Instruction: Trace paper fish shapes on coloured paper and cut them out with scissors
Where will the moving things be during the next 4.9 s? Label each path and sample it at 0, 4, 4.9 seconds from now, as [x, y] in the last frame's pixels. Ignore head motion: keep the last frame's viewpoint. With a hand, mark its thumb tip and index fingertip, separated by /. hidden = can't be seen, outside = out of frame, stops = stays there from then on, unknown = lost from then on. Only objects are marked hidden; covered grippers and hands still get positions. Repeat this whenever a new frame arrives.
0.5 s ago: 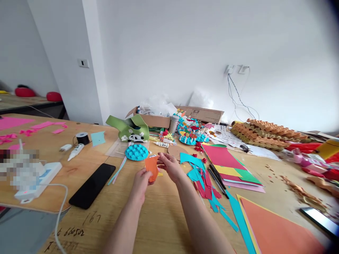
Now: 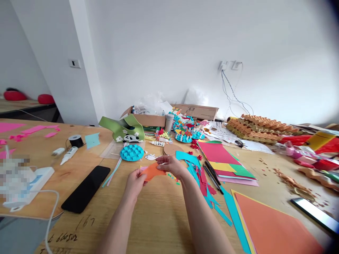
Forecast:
left hand: [148, 175]/[147, 176] [139, 167]/[136, 166] [151, 172]/[147, 169]
right hand: [156, 169]/[156, 162] [206, 170]/[193, 170] outside

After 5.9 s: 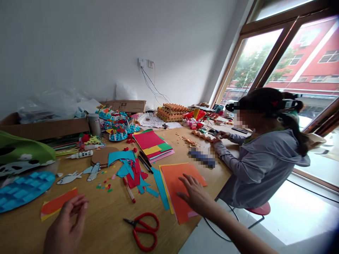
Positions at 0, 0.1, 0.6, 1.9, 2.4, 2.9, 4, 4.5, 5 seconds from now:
red paper sheet: [149, 139] [149, 139] [149, 139] [149, 139] [148, 138] [149, 138] [147, 125] [122, 173] [86, 216]
left hand: [91, 205]/[85, 198] [95, 205]/[90, 198] [111, 206]/[109, 196] [96, 208]/[102, 197] [97, 208]/[104, 196] [98, 207]/[104, 197] [99, 207]/[103, 198] [69, 207]/[111, 189] [40, 215]/[89, 207]
right hand: [177, 191]/[178, 178] [171, 200]/[173, 182] [173, 210]/[168, 186] [143, 151]/[143, 149] [144, 149]/[142, 146] [143, 147]/[142, 145] [154, 119]/[154, 119] [127, 208]/[114, 202] outside

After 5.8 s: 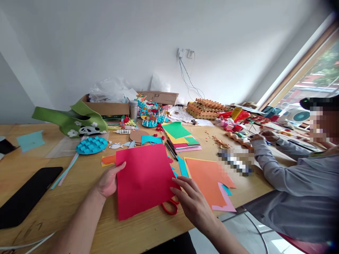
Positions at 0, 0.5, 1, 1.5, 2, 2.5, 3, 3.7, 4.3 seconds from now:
red paper sheet: [145, 179] [143, 185] [144, 203] [126, 216] [121, 214] [126, 208] [126, 204] [126, 202] [130, 193]
red-handled scissors: [169, 205] [169, 205] [169, 205] [169, 205] [174, 200] [178, 196] stops
left hand: [128, 164]/[133, 161] [119, 160]/[127, 161] [133, 177]/[140, 176] [106, 207]/[104, 202] [101, 208]/[97, 200] [105, 203]/[102, 196] [107, 202]/[103, 192] [105, 204]/[98, 190] [104, 198]/[102, 187]
right hand: [180, 194]/[170, 191] [182, 194]/[174, 190] [177, 185]/[174, 186] [170, 193]/[166, 187] [180, 203]/[173, 197] [178, 200]/[174, 195] [154, 214]/[148, 211] [160, 213]/[152, 207] [159, 212]/[152, 208]

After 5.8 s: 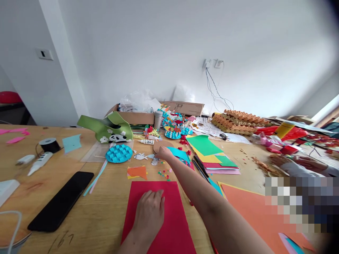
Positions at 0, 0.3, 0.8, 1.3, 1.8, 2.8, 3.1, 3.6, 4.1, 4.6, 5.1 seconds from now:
red paper sheet: [162, 217] [162, 217] [162, 217] [162, 217] [162, 217] [162, 217] [156, 217] [156, 209] [157, 219] stops
white paper fish template: [155, 159] [156, 158] [163, 161] [165, 199] [163, 189] [174, 176] [176, 175] [174, 172] [185, 174] [185, 230] [181, 245]
left hand: [160, 197]/[163, 192] [160, 197]/[162, 192] [157, 191]/[159, 185] [162, 193]/[160, 195] [159, 186]/[155, 188] [169, 208]/[168, 206] outside/[177, 214] [165, 238]/[175, 212] [172, 250]/[173, 212] [172, 252]/[173, 212] [166, 246]/[178, 227]

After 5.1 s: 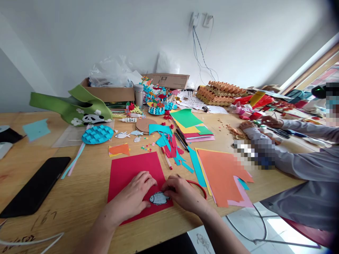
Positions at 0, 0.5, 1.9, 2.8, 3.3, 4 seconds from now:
left hand: [147, 201]/[157, 187] [148, 202]/[159, 200] [149, 203]/[161, 197] [149, 203]/[159, 200] stops
right hand: [169, 191]/[162, 194] [166, 192]/[162, 195] [168, 216]/[163, 204] [169, 216]/[164, 205] [174, 214]/[168, 204] [173, 213]/[167, 203]

